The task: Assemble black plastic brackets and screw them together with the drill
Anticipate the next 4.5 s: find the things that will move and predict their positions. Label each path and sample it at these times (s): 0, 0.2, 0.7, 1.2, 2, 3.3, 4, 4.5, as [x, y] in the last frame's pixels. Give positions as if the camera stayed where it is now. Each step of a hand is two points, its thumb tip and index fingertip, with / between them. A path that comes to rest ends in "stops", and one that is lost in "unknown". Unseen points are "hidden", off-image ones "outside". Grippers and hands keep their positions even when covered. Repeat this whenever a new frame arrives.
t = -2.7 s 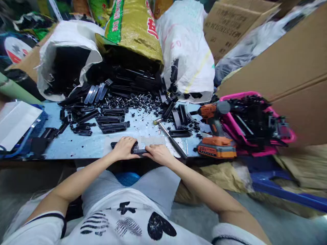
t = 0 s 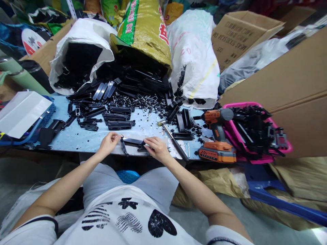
black hinged plastic bracket: [133, 142] [129, 142] [129, 143] [142, 145] [139, 146] [134, 192] hidden hidden
thin black plastic strip: [146, 150] [146, 150] [146, 150] [155, 149] [149, 152] hidden hidden hidden
black hinged plastic bracket: hidden hidden hidden hidden hidden [179, 120] [181, 117] [147, 134]
left hand: [121, 136]/[119, 137] [127, 150]/[121, 153] [129, 148]/[124, 151] [144, 150]/[144, 140] [139, 148]/[133, 145] [124, 205]/[135, 177] [99, 123]/[101, 119] [92, 121]/[91, 120]
right hand: [147, 146]/[144, 141] [131, 148]/[129, 138] [124, 141]/[120, 138] [148, 151]/[147, 140] [148, 155]/[157, 149] [144, 172]/[129, 162] [179, 121]/[184, 117] [150, 139]/[148, 131]

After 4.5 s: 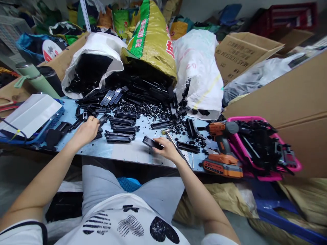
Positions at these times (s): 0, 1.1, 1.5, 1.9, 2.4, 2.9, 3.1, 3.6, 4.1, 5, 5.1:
black hinged plastic bracket: [152, 143] [149, 143] [146, 146] [151, 148] [152, 145] [150, 145] [151, 145] [145, 142] [148, 154] [134, 151] [134, 151]
short black plastic arm: [98, 125] [131, 146] [137, 144] [141, 146] [143, 145] hidden hidden hidden hidden hidden hidden
left hand: [100, 126]/[98, 125] [135, 149]/[133, 147] [137, 147]/[138, 140] [139, 149]/[142, 142] [143, 149]/[145, 141] [143, 148]/[146, 138] [144, 148]/[148, 139] [141, 145]/[142, 138] [142, 152]/[149, 150] [148, 160]/[144, 148] [148, 164]/[145, 148]
right hand: [154, 147]/[153, 139] [149, 148]/[150, 140] [144, 144]/[141, 136] [146, 151]/[144, 139] [146, 150]/[146, 136] [148, 148]/[149, 135] [149, 149]/[150, 136] [144, 147]/[144, 135] [186, 110]/[189, 109] [150, 160]/[152, 156] [150, 161]/[153, 157]

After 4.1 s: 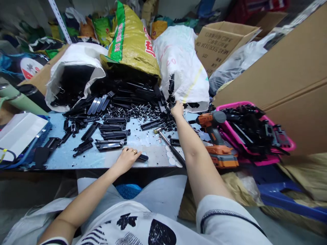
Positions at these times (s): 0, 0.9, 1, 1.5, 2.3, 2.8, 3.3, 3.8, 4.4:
black hinged plastic bracket: [138, 157] [125, 156] [125, 156] [124, 157] [130, 156] stops
thin black plastic strip: hidden [142, 160] [142, 161] [142, 158] [151, 160] [151, 160] [151, 160] [151, 160] [146, 161]
left hand: [132, 156]/[140, 152] [139, 163]/[135, 150] [139, 167]/[135, 151] [137, 163]/[134, 153] [139, 118]/[140, 117] [119, 141]/[116, 138] [115, 152]/[114, 148] [116, 154]/[116, 149] [132, 163]/[132, 152]
right hand: [172, 106]/[176, 104] [141, 163]/[144, 158] [142, 164]/[145, 159] [141, 160]/[144, 157] [155, 140]/[155, 137] [164, 120]/[167, 118] [146, 142]/[147, 140] [139, 153]/[143, 152] [144, 162]/[152, 155]

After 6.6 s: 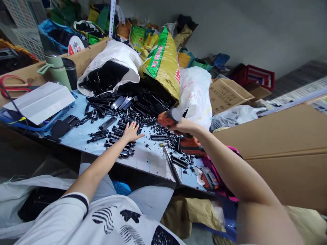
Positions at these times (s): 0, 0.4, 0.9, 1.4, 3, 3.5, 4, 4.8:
orange cordless drill: [180, 131] [140, 108] [134, 111] [131, 120] [160, 121] [162, 118] [160, 127] [155, 142]
left hand: [144, 135]/[138, 125] [144, 136]/[137, 125] [144, 135]/[138, 124] [137, 150]/[131, 135] [126, 156]/[126, 144] stops
right hand: [169, 130]/[169, 127] [136, 112]/[138, 112] [133, 117]/[134, 116] [127, 125]/[127, 123] [151, 123]/[152, 121] [155, 121]/[155, 121] [152, 129]/[152, 128] [149, 142]/[149, 141]

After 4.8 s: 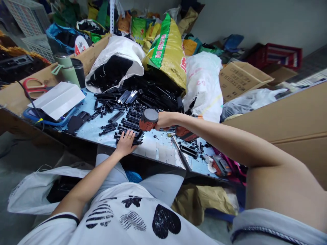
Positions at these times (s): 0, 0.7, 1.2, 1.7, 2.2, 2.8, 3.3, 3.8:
orange cordless drill: [166, 126] [167, 136] [221, 153] [222, 151] [216, 151] stops
bunch of black plastic brackets: [131, 127] [131, 127] [131, 127] [131, 127] [132, 129] [130, 140] [94, 170] [73, 191]
left hand: [137, 145]/[135, 133] [137, 145]/[135, 134] [139, 145]/[137, 133] [123, 141]/[120, 136] [120, 142]/[117, 138] [123, 149]/[123, 150] [84, 175]/[86, 169] [74, 187]/[67, 190]
right hand: [159, 130]/[158, 129] [157, 142]/[157, 141] [205, 141]/[207, 140] [216, 139]/[234, 139] [142, 117]/[140, 113] [131, 131]/[134, 124] [87, 166]/[86, 161] [80, 192]/[79, 182]

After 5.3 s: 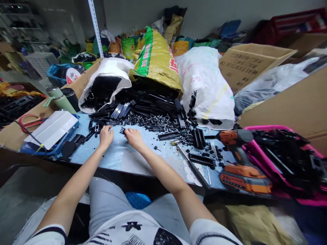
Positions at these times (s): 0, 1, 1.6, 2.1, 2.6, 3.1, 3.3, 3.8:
black hinged plastic bracket: [124, 131] [158, 147] [159, 159] [155, 159] [147, 163] [146, 164] [150, 165] [146, 163]
short black plastic arm: [109, 129] [143, 152] [150, 158] hidden hidden hidden hidden hidden
flat black plastic piece: hidden hidden hidden hidden hidden [201, 120] [205, 130] [171, 157]
left hand: [112, 130]/[112, 127] [141, 155]/[140, 156] [150, 161]/[152, 154] [151, 159]/[154, 152] [137, 163]/[131, 154] [136, 165]/[131, 156] [144, 161]/[142, 151] [159, 172]/[160, 164]
right hand: [126, 136]/[126, 133] [157, 146]/[156, 140] [156, 164]/[154, 151] [153, 165]/[154, 151] [192, 122]/[193, 121] [200, 120]/[202, 117] [200, 129]/[200, 122] [168, 160]/[164, 159]

